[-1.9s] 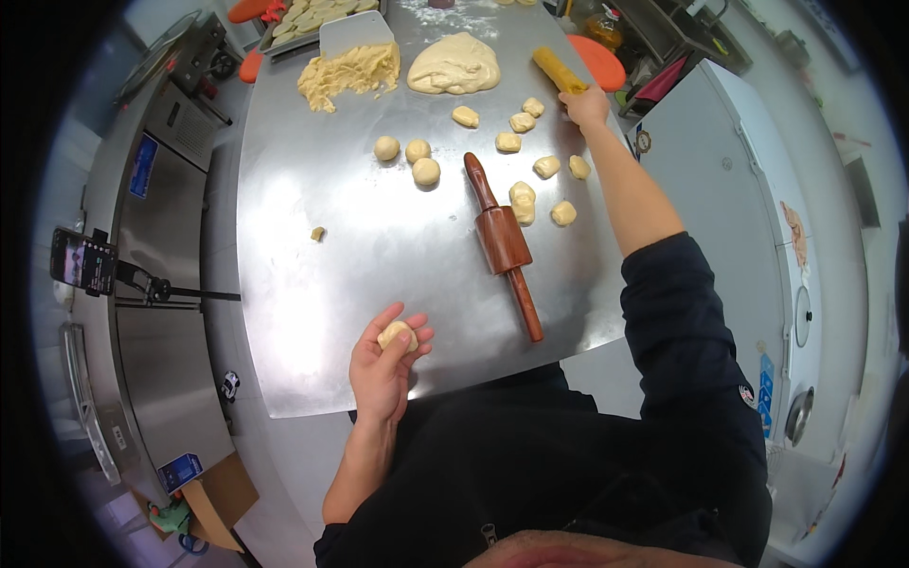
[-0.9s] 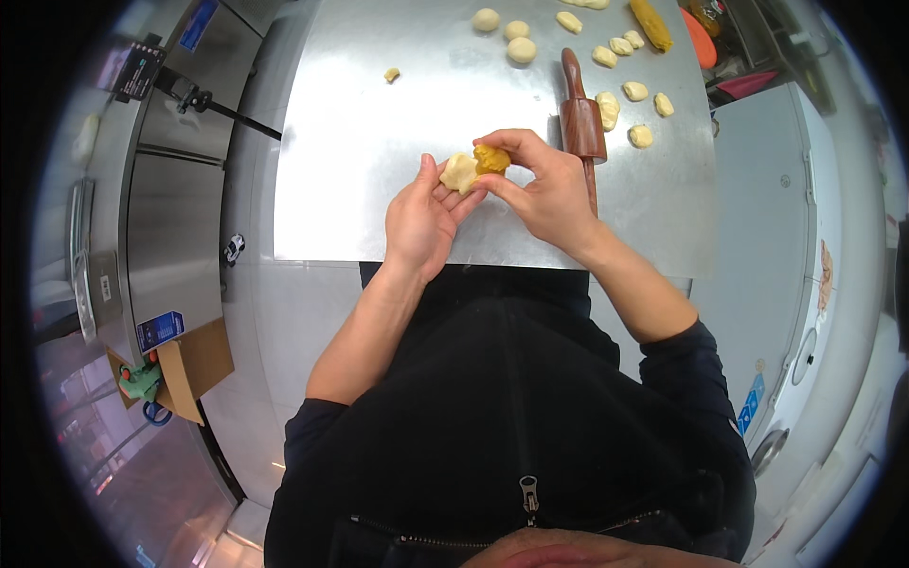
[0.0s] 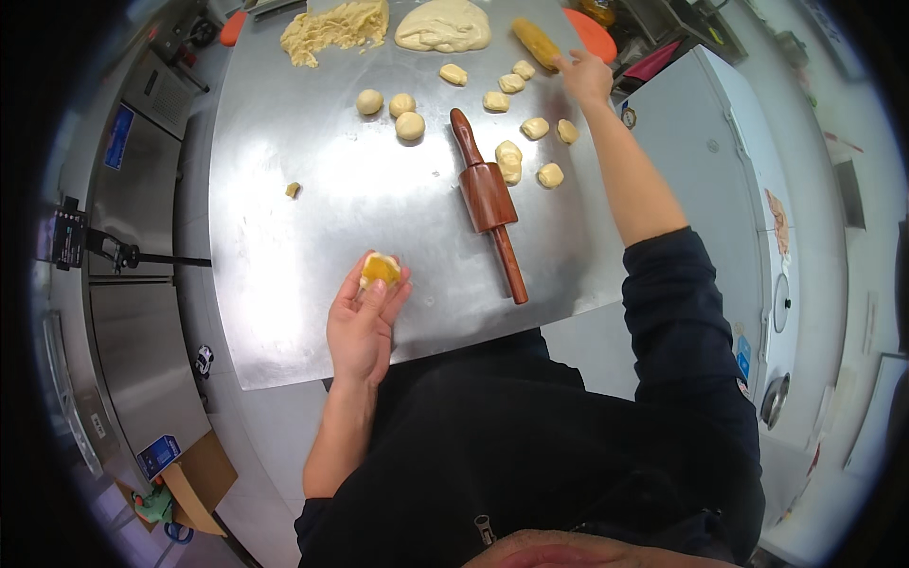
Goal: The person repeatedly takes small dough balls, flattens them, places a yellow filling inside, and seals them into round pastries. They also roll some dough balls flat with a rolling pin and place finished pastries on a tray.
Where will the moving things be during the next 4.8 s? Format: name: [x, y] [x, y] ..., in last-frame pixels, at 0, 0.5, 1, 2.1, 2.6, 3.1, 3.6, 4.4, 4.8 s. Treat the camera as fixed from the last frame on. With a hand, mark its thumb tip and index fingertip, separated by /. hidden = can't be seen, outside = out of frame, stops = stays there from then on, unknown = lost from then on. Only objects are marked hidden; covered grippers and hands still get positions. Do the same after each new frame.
log of yellow filling: [537, 43] [545, 61] stops
left hand: [370, 275]/[377, 255] [377, 269]/[384, 249] [375, 279]/[377, 252] [377, 269]/[375, 244] [362, 269]/[377, 245] [363, 265]/[382, 246] [351, 271]/[372, 247] [366, 268]/[393, 256] [373, 280]/[390, 254]
right hand: [554, 57]/[571, 52] [577, 53]/[581, 51] [403, 269]/[395, 262] [381, 262]/[374, 244] [382, 278]/[379, 230] [366, 299]/[329, 231] [359, 281]/[339, 247] [358, 258]/[340, 253] [355, 273]/[342, 260]

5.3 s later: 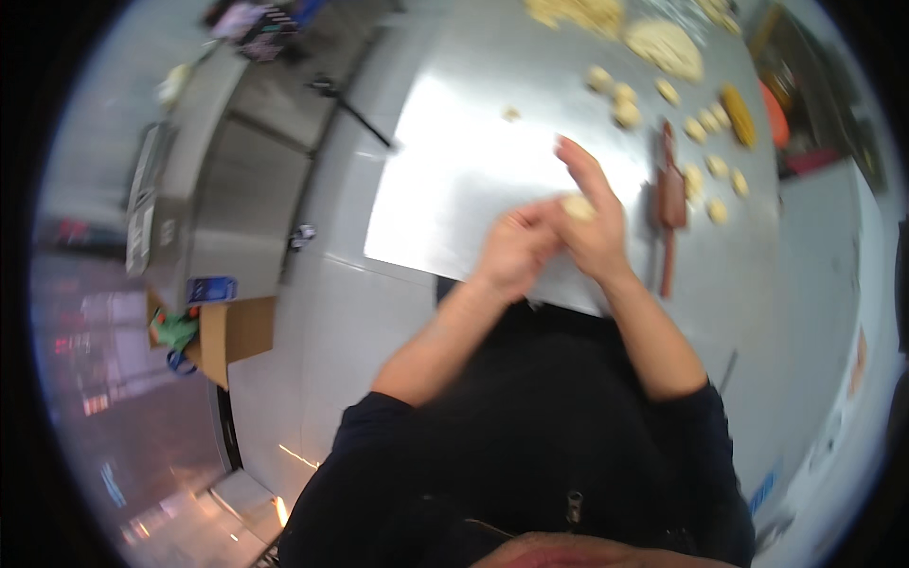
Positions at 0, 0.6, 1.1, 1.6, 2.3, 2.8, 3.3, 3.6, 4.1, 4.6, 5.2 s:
small pale dough piece: [577, 209] [574, 212] [564, 210] [565, 204] [566, 208] [566, 210] [569, 208] [552, 214] [660, 100] stops
left hand: [557, 211]/[573, 199] [554, 211]/[570, 196] [557, 213]/[569, 193] [557, 211]/[567, 186] [559, 214]/[571, 196] [554, 212]/[566, 197] [555, 214]/[564, 195] [549, 210]/[563, 197] [509, 198]/[513, 180] [494, 205]/[493, 182] [530, 224]/[534, 205]
right hand: [556, 199]/[551, 174] [564, 198]/[541, 199] [582, 199]/[551, 184] [572, 194]/[547, 182] [579, 197]/[546, 187] [561, 201]/[541, 184] [568, 192]/[543, 183] [573, 183]/[544, 185] [594, 167]/[596, 142] [530, 229]/[555, 174] [654, 104]/[664, 95]

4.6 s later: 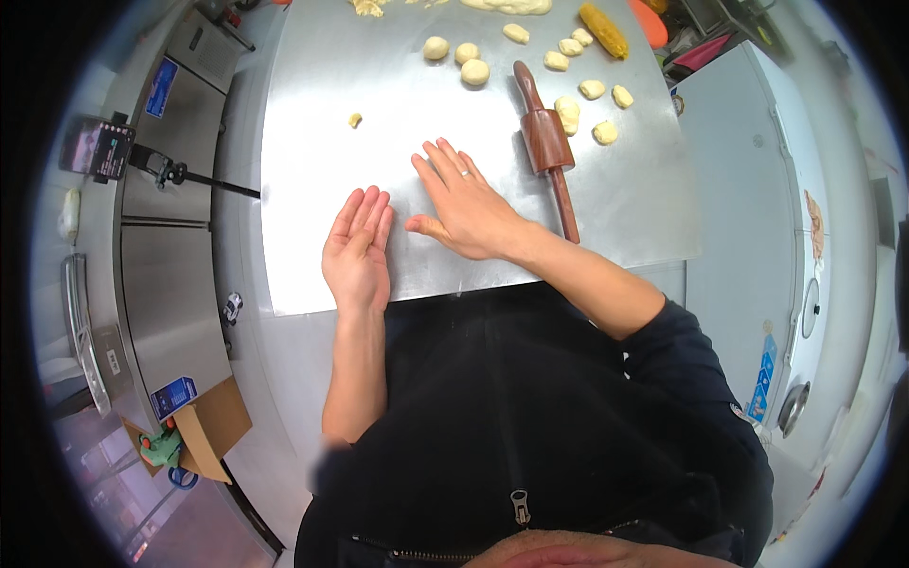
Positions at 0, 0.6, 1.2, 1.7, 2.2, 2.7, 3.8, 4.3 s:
small pale dough piece: [516, 33] [516, 33] [524, 21] [454, 157] [417, 179] [368, 186] [425, 220] [424, 221]
left hand: [367, 220]/[361, 195] [409, 223]/[409, 201] [422, 202]/[425, 186] [396, 177]/[448, 176] [396, 180]/[430, 170] [359, 191]/[380, 177] [424, 223]/[426, 202] [425, 224]/[424, 200]
right hand: [410, 229]/[418, 162] [502, 50]/[512, 38] [513, 32]/[516, 29] [454, 145]/[452, 130] [460, 171]/[454, 158] [478, 170]/[476, 164] [619, 45]/[636, 45] [630, 51]/[637, 52]

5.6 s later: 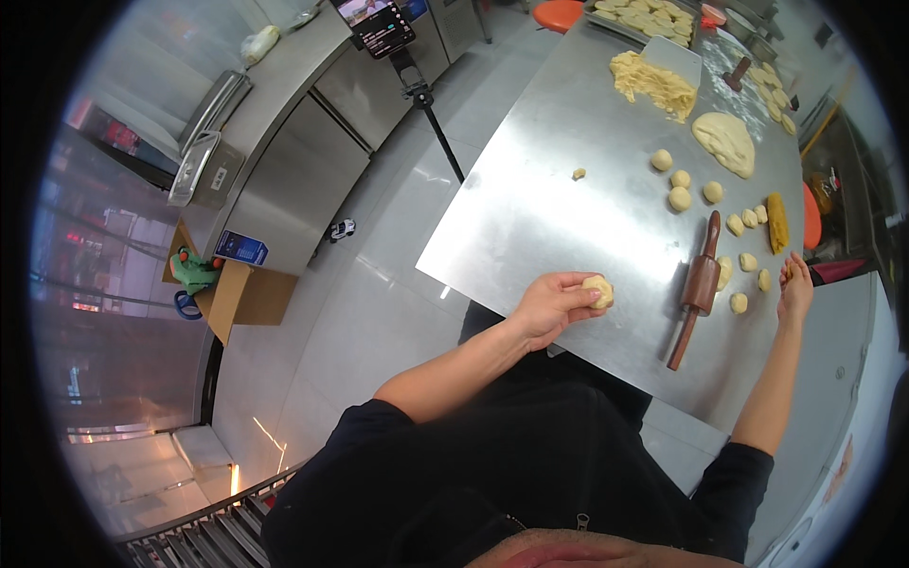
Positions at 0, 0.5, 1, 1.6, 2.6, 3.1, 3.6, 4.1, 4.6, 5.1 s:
small pale dough piece: [598, 291] [596, 286] [609, 280] [603, 280] [605, 267] [598, 273] [603, 277] [612, 288] [605, 279] [610, 280]
lump of yellow filling: hidden [679, 277] [627, 283] [605, 281] [607, 264] [601, 274] [603, 277] [614, 288] [608, 279] [611, 279]
small bit of yellow filling: hidden hidden hidden hidden [650, 262] [604, 275] hidden hidden hidden hidden
left hand: [596, 290]/[605, 279] [598, 280]/[608, 277] [604, 266]/[617, 270] [602, 271]/[610, 266] [593, 255]/[607, 249] [592, 263]/[604, 254] [597, 271]/[609, 258] [598, 281]/[619, 281] [606, 269]/[616, 261] [594, 265]/[613, 260]
right hand: [794, 260]/[790, 256] [668, 284]/[673, 259] [619, 292]/[626, 270] [786, 237]/[796, 242] [662, 270]/[658, 257] [610, 292]/[622, 260] [602, 286]/[604, 251] [582, 321]/[595, 241] [583, 284]/[596, 229] [591, 281]/[598, 243]

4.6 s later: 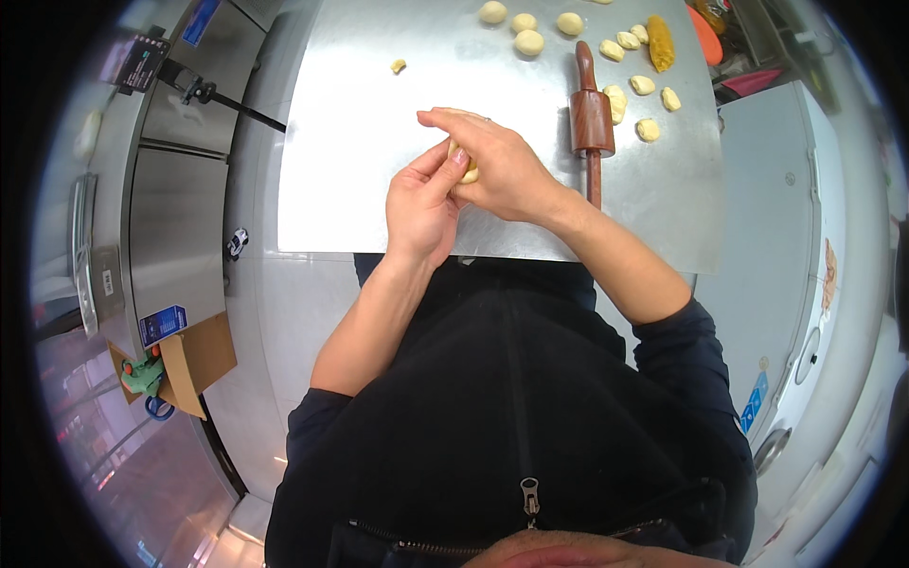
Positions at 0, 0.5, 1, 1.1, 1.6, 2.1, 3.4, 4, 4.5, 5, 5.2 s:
small pale dough piece: [464, 163] [470, 162] [485, 154] [468, 162] [544, 210] [624, 270] [738, 320] [804, 322] [861, 282] [854, 164] [815, 107]
left hand: [458, 152]/[472, 137] [441, 154]/[465, 139] [441, 158]/[455, 136] [433, 154]/[455, 139] [487, 193]/[514, 172] [583, 244]/[609, 223] [726, 308]/[727, 300] [797, 315]/[792, 308] [860, 270]/[851, 264] [845, 158]/[839, 151] [806, 106]/[799, 106]
right hand: [442, 180]/[426, 115] [447, 173]/[437, 129] [444, 139]/[428, 109] [451, 132]/[429, 113] [483, 194]/[464, 163] [616, 274]/[602, 209] [751, 324]/[755, 298] [823, 326]/[818, 302] [867, 272]/[873, 248] [862, 145]/[848, 139] [816, 89]/[800, 87]

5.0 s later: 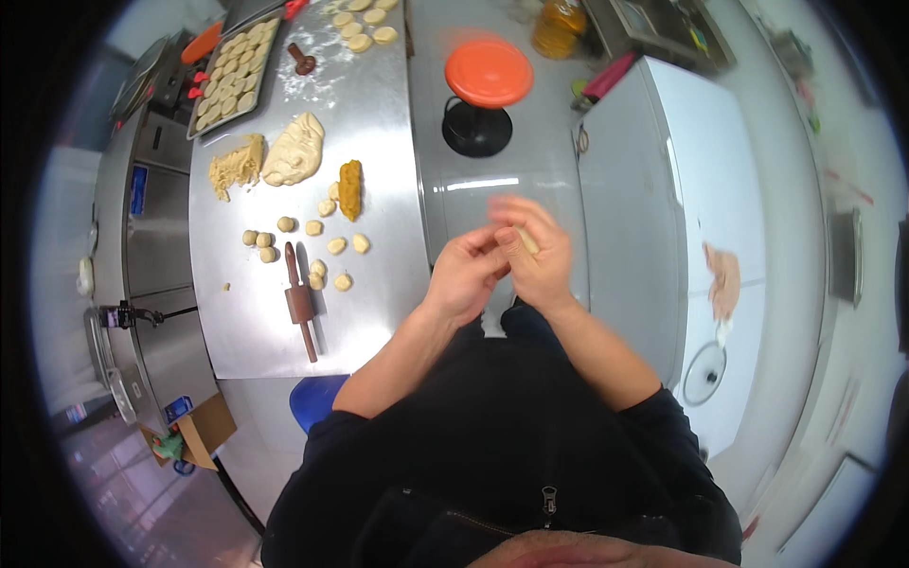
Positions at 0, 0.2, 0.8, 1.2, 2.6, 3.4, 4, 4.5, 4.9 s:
small pale dough piece: [525, 240] [467, 186] [397, 134] [374, 118] [282, 64] [293, 45] [295, 62] [296, 78] [296, 78]
dark wooden pastry press: [301, 60] [301, 60] hidden hidden [305, 46] outside [303, 58] [303, 38] [290, 51]
left hand: [507, 240]/[520, 223] [450, 198]/[466, 188] [397, 212]/[406, 206] [372, 172]/[381, 166] [278, 57]/[274, 66] [298, 42]/[287, 47] [331, 97]/[309, 105] [332, 151]/[318, 163] [349, 139]/[334, 149]
right hand: [508, 220]/[494, 218] [462, 162]/[450, 171] [362, 127]/[358, 119] [343, 99]/[343, 92] [297, 44]/[299, 45] outside [294, 47]/[306, 60] [305, 9]/[307, 25] [293, 24]/[297, 41]

